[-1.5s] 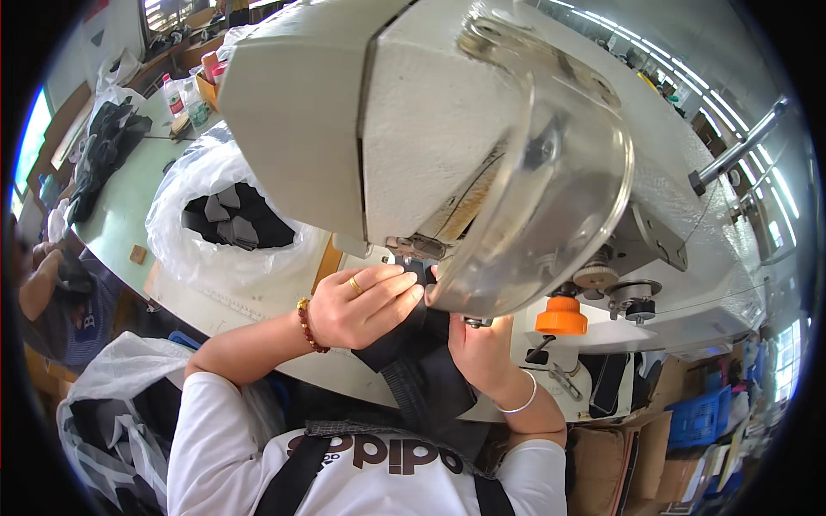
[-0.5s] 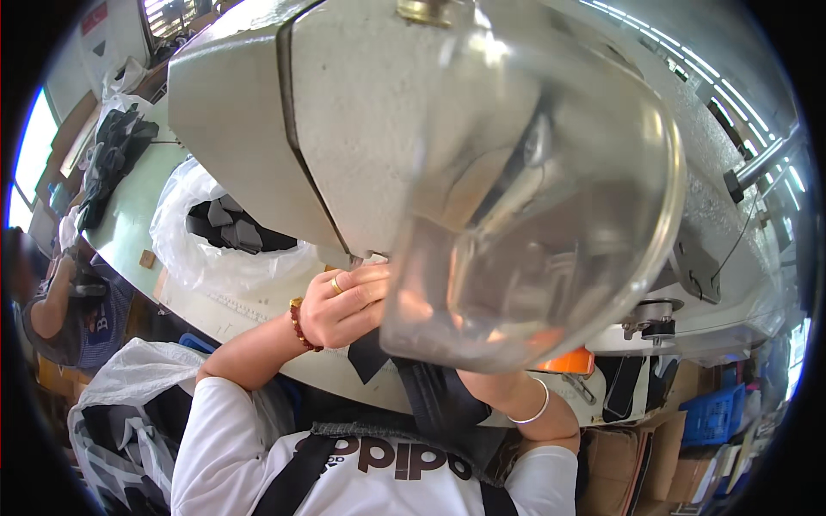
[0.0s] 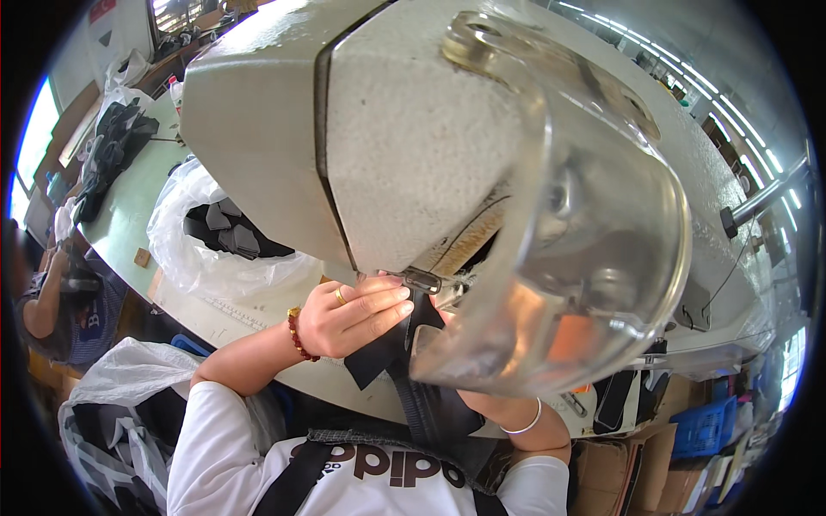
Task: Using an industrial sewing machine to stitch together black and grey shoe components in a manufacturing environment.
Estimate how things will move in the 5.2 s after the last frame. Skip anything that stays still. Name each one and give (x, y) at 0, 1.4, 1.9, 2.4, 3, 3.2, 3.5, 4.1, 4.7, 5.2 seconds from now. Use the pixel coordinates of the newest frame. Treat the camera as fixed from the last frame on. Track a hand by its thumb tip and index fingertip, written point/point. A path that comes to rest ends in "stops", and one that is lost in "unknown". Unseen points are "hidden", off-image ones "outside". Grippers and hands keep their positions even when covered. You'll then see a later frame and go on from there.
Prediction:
black shoe upper with ribbed collar: (432, 387) (432, 382) (429, 382) (428, 381) (425, 369) (427, 370) (427, 369) (432, 363) (436, 378) (434, 394)
dark grey fabric panel: (377, 351) (382, 348) (374, 351) (378, 345) (369, 333) (371, 335) (372, 339) (382, 327) (382, 333) (359, 360)
left hand: (384, 310)/(400, 306) (392, 311)/(408, 297) (391, 313)/(405, 300) (387, 308)/(406, 297) (380, 296)/(409, 286) (380, 294)/(409, 284) (380, 301)/(402, 296) (373, 292)/(397, 280) (390, 338)/(393, 329) (384, 353)/(360, 339)
right hand: (438, 357)/(437, 319) (474, 328)/(446, 291) (463, 327)/(445, 298) (458, 322)/(445, 294) (457, 314)/(444, 286) (456, 313)/(443, 285) (454, 313)/(444, 286) (454, 306)/(462, 297) (447, 351)/(428, 316) (452, 355)/(422, 327)

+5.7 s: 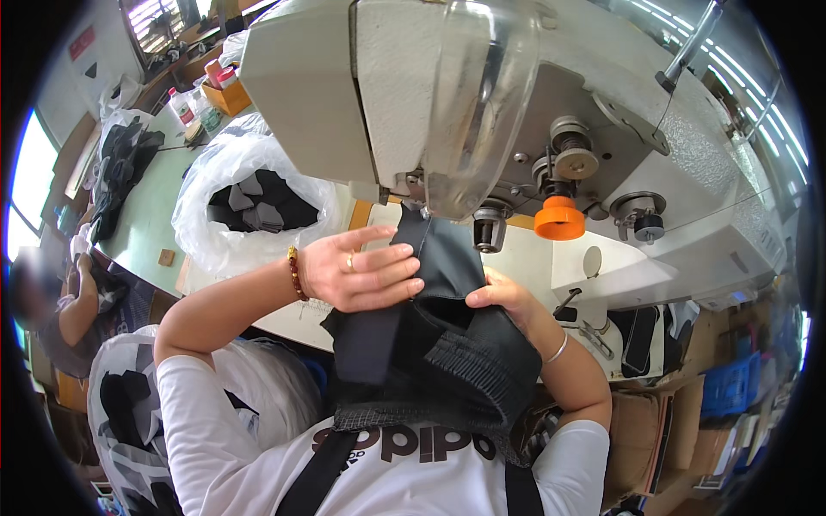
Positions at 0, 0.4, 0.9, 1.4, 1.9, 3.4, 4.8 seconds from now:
black shoe upper with ribbed collar: (458, 335) (457, 340) (454, 350) (457, 351) (462, 350) (473, 342) (472, 346)
dark grey fabric panel: (377, 310) (350, 319) (368, 332) (366, 338) (377, 343) (398, 317) (382, 302)
left hand: (390, 281)/(414, 281) (380, 286)/(395, 266) (382, 311)/(404, 293) (384, 303)/(391, 288) (390, 308)/(397, 295) (405, 284)/(411, 270) (397, 271)/(408, 253)
right hand: (465, 298)/(436, 275) (463, 305)/(436, 282) (460, 309)/(427, 285) (465, 310)/(428, 283) (468, 308)/(430, 283) (469, 298)/(456, 273) (507, 258)/(494, 244)

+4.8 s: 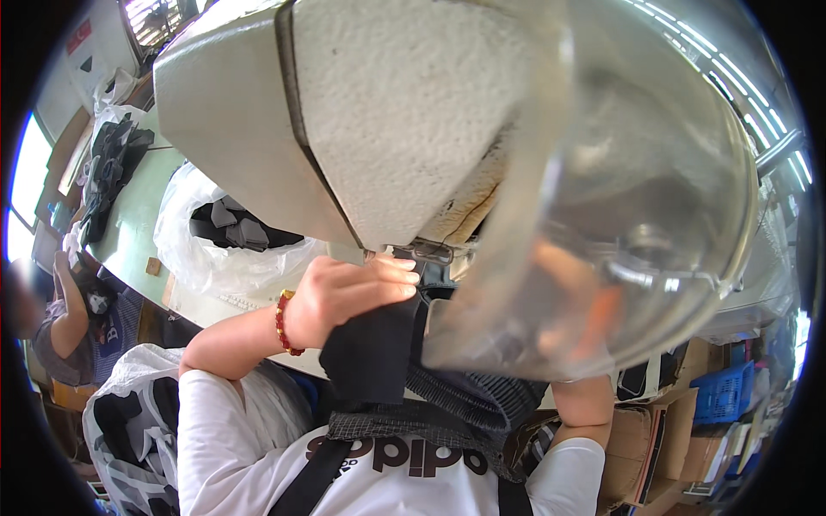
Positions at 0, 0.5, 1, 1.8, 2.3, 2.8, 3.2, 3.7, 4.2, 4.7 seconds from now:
black shoe upper with ribbed collar: (467, 381) (473, 365) (493, 338) (477, 312) (471, 309) (472, 316) (440, 325) (447, 329) (440, 334) (448, 330)
dark grey fabric panel: (372, 342) (389, 341) (386, 319) (368, 252) (364, 242) (361, 256) (360, 271) (386, 317) (381, 316) (396, 324)
left hand: (388, 308)/(401, 289) (393, 297)/(411, 287) (399, 289)/(404, 261) (413, 292)/(421, 262) (418, 272)/(421, 257) (406, 283)/(403, 262) (388, 288)/(396, 267) (389, 318)/(404, 291) (388, 314)/(402, 295) (389, 314)/(410, 294)
right hand: (508, 290)/(494, 273) (515, 280)/(501, 267) (532, 272)/(519, 261) (461, 319)/(439, 277) (473, 309)/(436, 280) (464, 322)/(441, 285) (460, 326)/(440, 285) (457, 331)/(447, 302) (459, 326)/(447, 300) (459, 322)/(452, 307)

